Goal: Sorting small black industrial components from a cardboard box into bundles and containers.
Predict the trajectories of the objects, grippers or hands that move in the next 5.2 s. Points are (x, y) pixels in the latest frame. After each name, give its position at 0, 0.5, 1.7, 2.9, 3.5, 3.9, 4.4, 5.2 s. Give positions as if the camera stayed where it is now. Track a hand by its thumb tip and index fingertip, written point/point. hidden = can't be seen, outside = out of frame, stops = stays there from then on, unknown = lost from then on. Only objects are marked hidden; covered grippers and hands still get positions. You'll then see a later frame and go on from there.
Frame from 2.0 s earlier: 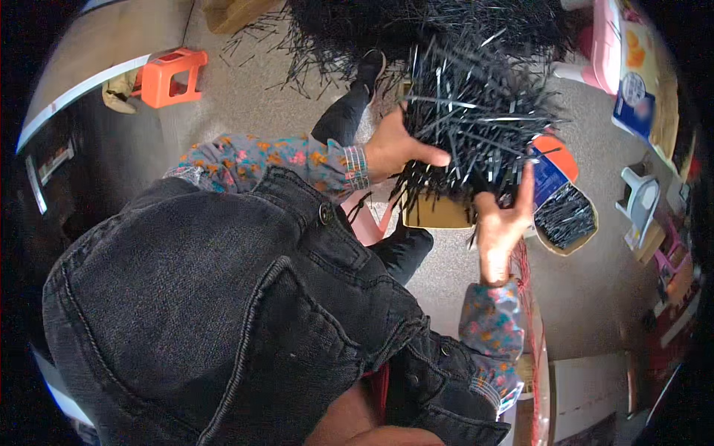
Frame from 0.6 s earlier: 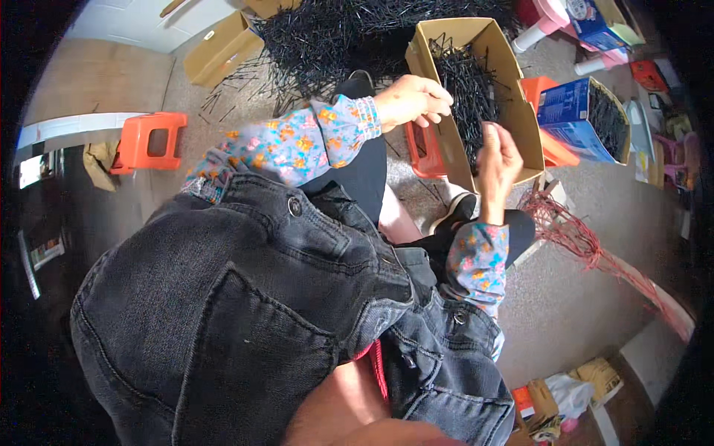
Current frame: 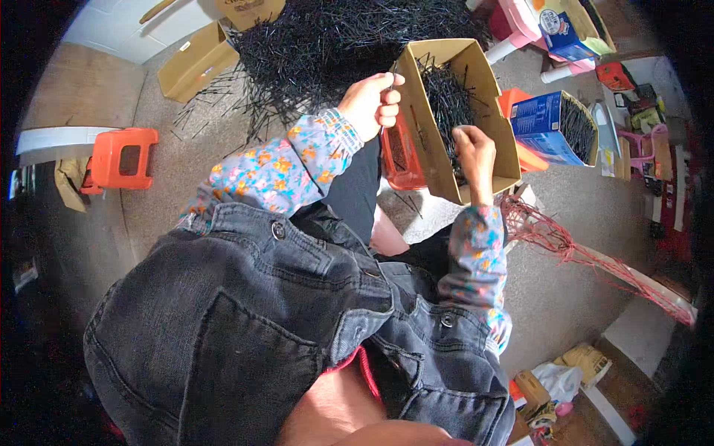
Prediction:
aligned bundle of black plastic sticks: (394, 76) (388, 98) (408, 107) (387, 96) (394, 90) (383, 91) (380, 92) (404, 123)
small handful of black plastic sticks: hidden hidden (443, 136) (435, 155) (427, 159) (453, 147) (432, 154) (449, 158)
left hand: (391, 75)/(400, 83) (396, 89)/(400, 99) (425, 116)/(431, 118) (405, 80)/(415, 92) (416, 89)/(426, 98) (404, 77)/(413, 85) (395, 73)/(400, 87) (428, 122)/(435, 140)
right hand: (456, 131)/(453, 133) (430, 106)/(440, 111) (452, 148)/(441, 150) (447, 146)/(433, 151) (440, 143)/(424, 157) (450, 141)/(433, 150) (438, 140)/(426, 152) (464, 143)/(459, 137)

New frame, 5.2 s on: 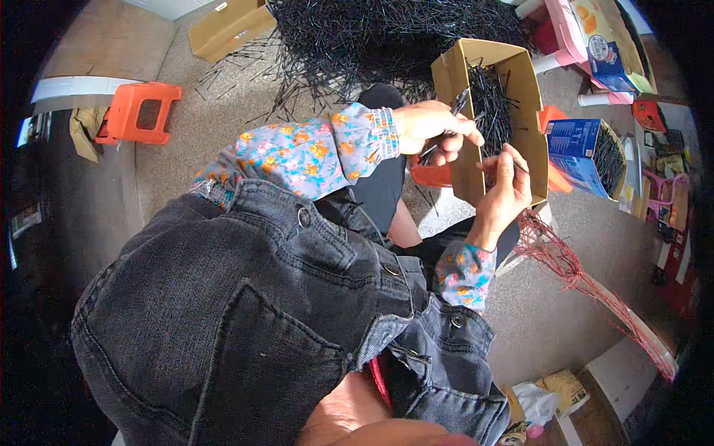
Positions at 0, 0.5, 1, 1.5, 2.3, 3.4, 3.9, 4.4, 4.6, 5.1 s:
aligned bundle of black plastic sticks: (447, 123) (432, 119) (434, 126) (443, 134) (422, 146) (427, 158) (432, 177) (426, 191) (426, 182) (430, 145)
small handful of black plastic sticks: hidden hidden hidden (534, 195) (497, 192) (538, 230) (526, 261) (524, 268) (522, 263) (519, 258)
left hand: (473, 127)/(477, 146) (455, 108)/(461, 123) (462, 111)/(466, 129) (472, 121)/(471, 132) (455, 167)/(457, 163) (457, 193)/(458, 184) (466, 241)/(476, 223) (461, 269)/(480, 254) (464, 256)/(479, 238) (466, 159)/(460, 193)
right hand: (504, 156)/(500, 148) (508, 156)/(511, 142) (494, 139)/(512, 152) (528, 181)/(531, 182) (499, 210)/(491, 204) (525, 255)/(503, 263) (526, 282)/(497, 290) (523, 293)/(494, 291) (518, 289)/(490, 295) (518, 283)/(501, 289)

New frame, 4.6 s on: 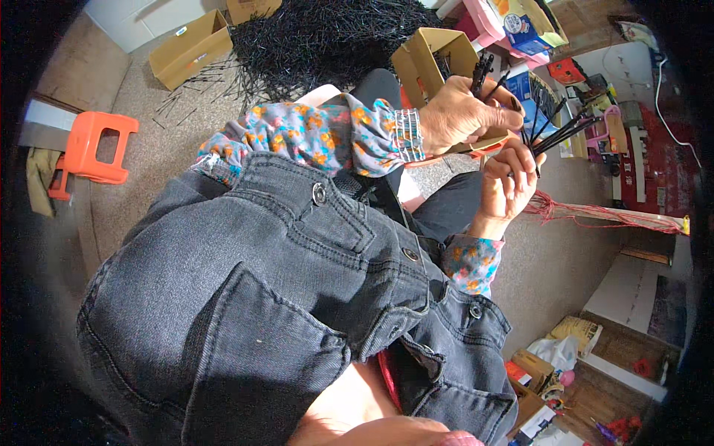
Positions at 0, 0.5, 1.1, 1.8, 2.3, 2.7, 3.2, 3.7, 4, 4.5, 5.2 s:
aligned bundle of black plastic sticks: (477, 85) (477, 59) (477, 72) (474, 62) (480, 71) (482, 70) (454, 62) (464, 135) (456, 154) (444, 133) (437, 132)
small handful of black plastic sticks: (542, 134) (538, 134) (524, 129) (533, 140) (520, 147) (517, 148) (537, 136) (496, 162) (501, 167) (500, 160) (469, 139)
left hand: (521, 118)/(519, 113) (502, 61)/(501, 86) (508, 88)/(505, 96) (510, 77)/(507, 81) (517, 91)/(511, 90) (515, 88)/(515, 92) (476, 34)/(481, 51) (488, 118)/(472, 157) (484, 148)/(471, 182) (465, 130)/(466, 143) (455, 122)/(456, 139)
right hand: (548, 156)/(534, 166) (543, 156)/(539, 157) (523, 148)/(518, 140) (530, 155)/(536, 147) (515, 151)/(527, 147) (511, 153)/(522, 146) (543, 162)/(541, 152) (508, 166)/(501, 162) (488, 161)/(484, 153) (528, 159)/(510, 144) (462, 127)/(456, 131)

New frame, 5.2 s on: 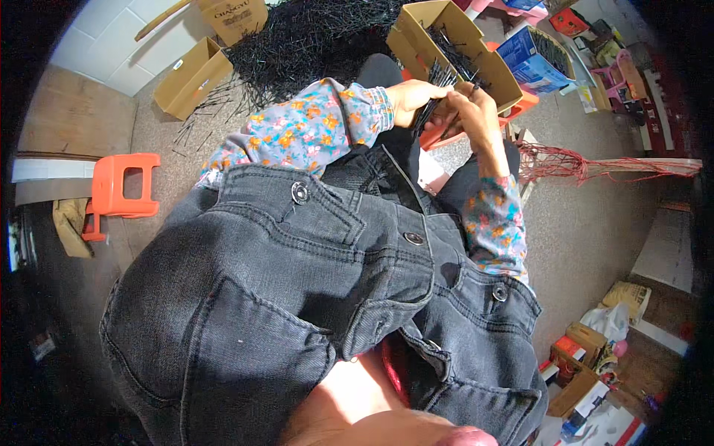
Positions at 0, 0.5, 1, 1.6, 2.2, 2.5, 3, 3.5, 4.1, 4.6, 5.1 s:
aligned bundle of black plastic sticks: (432, 103) (422, 98) (409, 70) (412, 69) (412, 70) (412, 63) (443, 61) (454, 105) (405, 45) (424, 53) (420, 49)
small handful of black plastic sticks: (466, 103) (445, 117) hidden hidden hidden hidden hidden hidden hidden hidden hidden
small handful of black plastic sticks: hidden hidden hidden hidden (514, 94) (516, 73) (485, 87) (469, 77) (489, 88) (468, 85) (472, 82)
left hand: (448, 88)/(454, 105) (438, 87)/(447, 104) (426, 60)/(437, 72) (428, 66)/(431, 74) (435, 70)/(430, 73) (442, 64)/(438, 67) (453, 76)/(457, 64) (456, 109)/(470, 101) (420, 32)/(427, 45) (458, 55)/(461, 57) (451, 55)/(454, 56)
right hand: (455, 91)/(452, 97) (448, 96)/(444, 80) (473, 76)/(480, 76) (467, 76)/(469, 80) (512, 80)/(513, 84) (522, 73)/(513, 76) (493, 82)/(479, 83) (477, 90)/(463, 89) (497, 87)/(486, 97) (482, 87)/(467, 101) (489, 81)/(469, 99)

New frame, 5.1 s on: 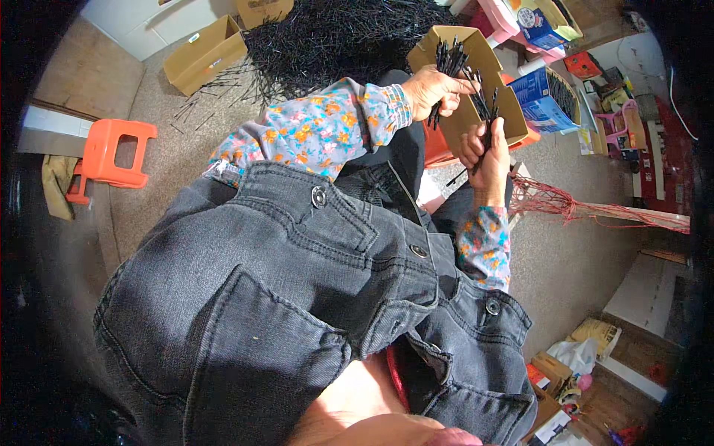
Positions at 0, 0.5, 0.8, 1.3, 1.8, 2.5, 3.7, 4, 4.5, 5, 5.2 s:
aligned bundle of black plastic sticks: (445, 76) (427, 69) (455, 90) (433, 67) (449, 96) (430, 73) (433, 128) (440, 118) (445, 123) (453, 104) (449, 94)
small handful of black plastic sticks: (488, 118) (486, 127) (482, 128) (482, 137) (481, 139) (482, 136) hidden hidden hidden hidden hidden
left hand: (474, 89)/(476, 90) (447, 54)/(454, 62) (477, 100)/(488, 103) (456, 58)/(457, 68) (471, 111)/(469, 111) (450, 61)/(452, 74) (444, 149)/(456, 147) (463, 115)/(468, 125) (473, 123)/(471, 136) (474, 102)/(473, 118) (469, 88)/(470, 99)
right hand: (504, 120)/(482, 133) (502, 121)/(480, 135) (496, 120)/(478, 136) (497, 121)/(481, 141) (495, 124)/(482, 134) (503, 121)/(486, 135) (432, 127)/(439, 130) (470, 125)/(468, 116) (516, 72)/(469, 69) (486, 87)/(483, 92) (458, 111)/(471, 116)

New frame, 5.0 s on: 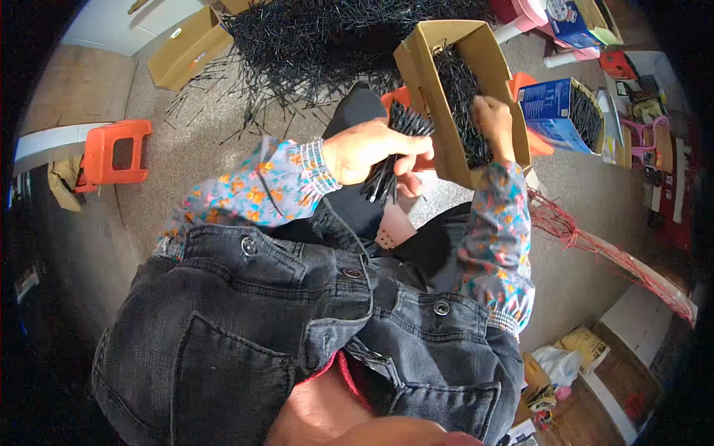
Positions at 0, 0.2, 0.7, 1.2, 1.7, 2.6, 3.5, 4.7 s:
aligned bundle of black plastic sticks: (397, 145) (398, 127) (389, 117) (397, 108) (399, 107) (399, 138) (408, 133) (409, 138)
small handful of black plastic sticks: hidden hidden (483, 120) (454, 130) (425, 134) (432, 156) (455, 137) hidden
left hand: (422, 144)/(422, 159) (426, 118)/(425, 132) (423, 105)/(404, 111) (432, 104)/(425, 109) (428, 115)/(418, 121) (437, 130)/(421, 156) (434, 144)/(432, 144) (433, 148)/(431, 153)
right hand: (467, 96)/(466, 99) (440, 114)/(457, 119) (484, 122)/(476, 125) (463, 132)/(443, 137) (435, 135)/(418, 140) (452, 143)/(444, 126) (458, 137)/(452, 142) (512, 127)/(499, 106)

